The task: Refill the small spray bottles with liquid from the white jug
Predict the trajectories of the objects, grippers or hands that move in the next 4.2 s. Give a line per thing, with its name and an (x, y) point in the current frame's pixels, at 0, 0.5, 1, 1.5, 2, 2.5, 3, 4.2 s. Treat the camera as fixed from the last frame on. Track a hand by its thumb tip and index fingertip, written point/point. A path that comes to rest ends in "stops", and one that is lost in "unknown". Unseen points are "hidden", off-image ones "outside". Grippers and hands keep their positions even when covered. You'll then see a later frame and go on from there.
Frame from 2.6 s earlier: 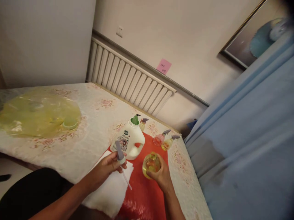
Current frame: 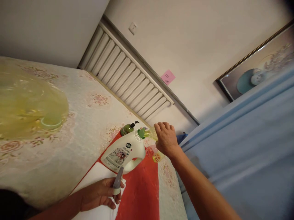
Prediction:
clear yellow spray bottle: (153, 133) (152, 133) (151, 134) (151, 174) (148, 197) (147, 208) (144, 209) (138, 215)
gray trigger spray head with tube: (118, 180) (118, 180) (117, 181) (119, 169) (146, 162) (150, 168) (155, 184) (150, 192)
left hand: (117, 190)/(122, 186) (118, 190)/(123, 187) (116, 191)/(121, 187) (121, 179)/(124, 173) (155, 177)/(150, 163) (161, 185)/(153, 170) (164, 203)/(158, 189) (155, 208)/(153, 201)
right hand: (160, 138)/(154, 127) (159, 136)/(153, 126) (158, 137)/(153, 127) (148, 176)/(152, 163) (145, 206)/(151, 184) (145, 217)/(152, 193) (140, 216)/(147, 194) outside/(140, 195)

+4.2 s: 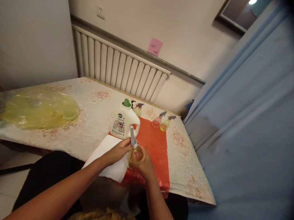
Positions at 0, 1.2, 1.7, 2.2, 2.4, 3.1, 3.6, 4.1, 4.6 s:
gray trigger spray head with tube: (133, 138) (137, 138) (138, 138) (138, 139) (138, 139) (140, 139) (140, 140) stops
left hand: (136, 145)/(138, 144) (138, 146)/(140, 143) (140, 147)/(140, 145) (139, 147)/(140, 143) (139, 148)/(140, 142) (140, 147)/(141, 139) (140, 149)/(143, 139) (139, 149)/(142, 140) (141, 147)/(140, 140)
right hand: (131, 162)/(136, 146) (131, 162)/(136, 148) (131, 163)/(136, 148) (131, 164)/(135, 153) stops

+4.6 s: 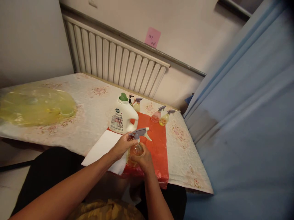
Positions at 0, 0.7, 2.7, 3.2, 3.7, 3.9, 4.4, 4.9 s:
clear yellow spray bottle: (136, 153) (138, 154) (128, 107) stops
gray trigger spray head with tube: (140, 133) (144, 136) (129, 102) stops
left hand: (139, 141)/(138, 135) (142, 144)/(142, 143) unknown
right hand: (131, 156)/(134, 146) (134, 158)/(136, 148) (123, 112)/(125, 108) (122, 113)/(126, 108) (131, 117)/(134, 112) (144, 120)/(146, 118) (160, 120)/(167, 118) (161, 119)/(167, 119)

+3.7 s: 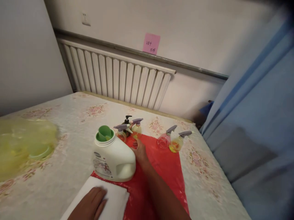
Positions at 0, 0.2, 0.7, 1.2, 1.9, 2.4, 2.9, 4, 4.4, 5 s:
ribbed clear yellow spray bottle: (176, 144) (176, 144) (177, 144) (177, 144) (180, 174) outside outside outside outside outside
gray trigger spray head with tube: (185, 134) (185, 134) (185, 134) (185, 132) (194, 155) (150, 219) outside outside outside outside
right hand: (129, 147)/(133, 139) (149, 150)/(151, 145) (172, 146)/(182, 141) (172, 143)/(180, 142) (176, 174)/(183, 163) outside outside outside outside outside

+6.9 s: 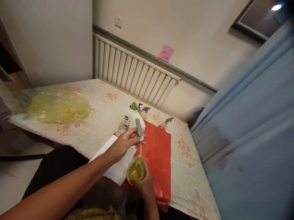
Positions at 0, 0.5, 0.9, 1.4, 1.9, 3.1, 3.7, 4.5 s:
ribbed clear yellow spray bottle: (136, 170) (136, 170) (142, 167) (151, 126) (147, 112) (145, 109) (145, 108) (143, 105)
gray trigger spray head with tube: (139, 128) (138, 128) (110, 123) (125, 143) stops
left hand: (143, 137)/(144, 133) (141, 134)/(141, 130) (114, 129)/(115, 126) (123, 147)/(128, 146) stops
right hand: (131, 178)/(139, 159) (131, 177)/(140, 158) (139, 172)/(147, 157) (147, 130)/(153, 119) (148, 117)/(148, 106) (150, 113)/(147, 103) (150, 112)/(146, 102) (150, 107)/(144, 99)

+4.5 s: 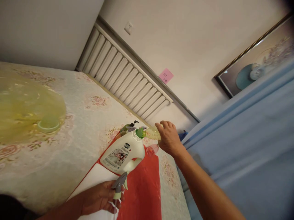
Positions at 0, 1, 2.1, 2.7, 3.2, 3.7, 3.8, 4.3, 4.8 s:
ribbed clear yellow spray bottle: (153, 133) hidden (145, 218) outside outside outside outside outside outside
gray trigger spray head with tube: (120, 183) (116, 177) (153, 188) (150, 191) (150, 195) (149, 190) (150, 192) (152, 192) (155, 196)
left hand: (118, 193)/(123, 189) (117, 186)/(120, 179) (162, 205)/(154, 187) (156, 214)/(152, 195) (154, 215)/(153, 199) (154, 210)/(151, 194) (155, 211)/(152, 194) (155, 211)/(152, 191) (158, 216)/(154, 194)

